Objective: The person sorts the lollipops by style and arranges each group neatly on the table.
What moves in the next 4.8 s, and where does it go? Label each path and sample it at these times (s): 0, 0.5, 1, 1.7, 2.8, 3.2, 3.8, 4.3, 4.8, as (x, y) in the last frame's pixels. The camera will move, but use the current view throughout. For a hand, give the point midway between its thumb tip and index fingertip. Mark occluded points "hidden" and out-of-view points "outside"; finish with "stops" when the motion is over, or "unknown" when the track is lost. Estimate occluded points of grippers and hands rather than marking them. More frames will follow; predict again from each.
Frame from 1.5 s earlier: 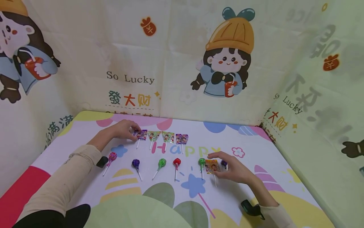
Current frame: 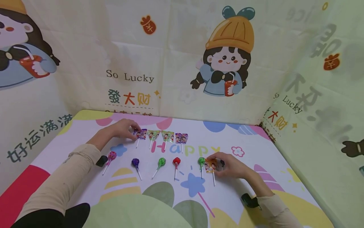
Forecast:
lollipop in flat orange packet: (211, 166) (210, 166) (210, 165) (212, 154) (199, 140) (196, 140) stops
right hand: (212, 169) (210, 167) (210, 168) (211, 158) (197, 142) (195, 142) stops

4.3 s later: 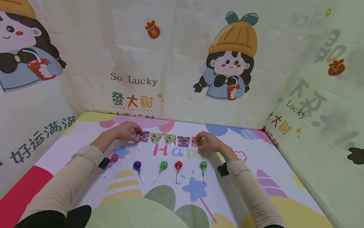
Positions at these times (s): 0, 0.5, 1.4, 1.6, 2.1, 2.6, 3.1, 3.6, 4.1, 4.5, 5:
pink round lollipop: (114, 159) (114, 159) (114, 159) (114, 159) (114, 159) (114, 159) (114, 159) (115, 157) (115, 159) (116, 160) (124, 159)
left hand: (140, 138) (140, 138) (138, 135) (134, 137) (126, 149) (119, 154) (117, 160) (119, 161) (118, 161) (118, 162) (127, 161)
right hand: (196, 146) (196, 145) (194, 147) (193, 151) (187, 158) (174, 161) (157, 164) (143, 166) (135, 167) stops

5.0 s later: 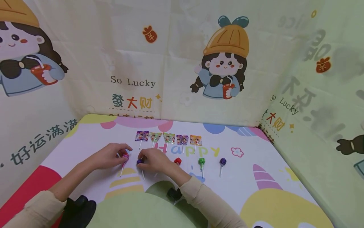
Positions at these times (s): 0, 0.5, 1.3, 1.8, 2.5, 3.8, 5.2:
pink round lollipop: (125, 157) (134, 156) stops
purple round lollipop: (140, 163) (143, 164) (143, 164) (144, 163) (144, 155) stops
left hand: (128, 158) (137, 156) stops
right hand: (136, 165) (140, 166) (140, 165) (141, 164) (142, 155) (146, 152) (160, 164)

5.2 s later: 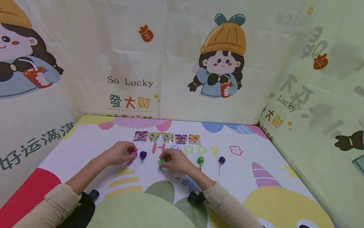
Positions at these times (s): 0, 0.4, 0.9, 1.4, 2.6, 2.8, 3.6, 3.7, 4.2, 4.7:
green round lollipop: (162, 163) (161, 162) (160, 160) (153, 155) stops
right hand: (159, 164) (159, 165) (157, 161) (151, 156) (151, 154) (155, 153) (173, 157) (174, 158) (175, 163) (175, 164)

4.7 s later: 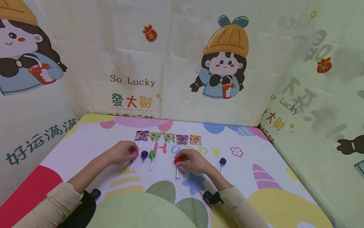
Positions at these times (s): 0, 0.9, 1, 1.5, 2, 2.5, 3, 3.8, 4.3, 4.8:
red round lollipop: (177, 161) (177, 161) (177, 160) (171, 155) (164, 153) (162, 153) stops
right hand: (176, 164) (176, 162) (176, 162) (169, 156) (163, 153) (160, 154) (158, 156) (161, 154) (170, 155) (183, 155)

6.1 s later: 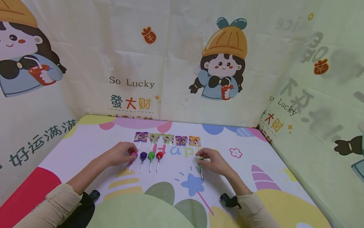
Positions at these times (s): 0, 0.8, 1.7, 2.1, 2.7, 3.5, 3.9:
green round lollipop: (200, 163) (199, 162) (189, 158) (183, 155) (175, 154) (169, 155) (168, 156)
right hand: (197, 160) (197, 163) (186, 159) (179, 157) (171, 156) (164, 157) (163, 158)

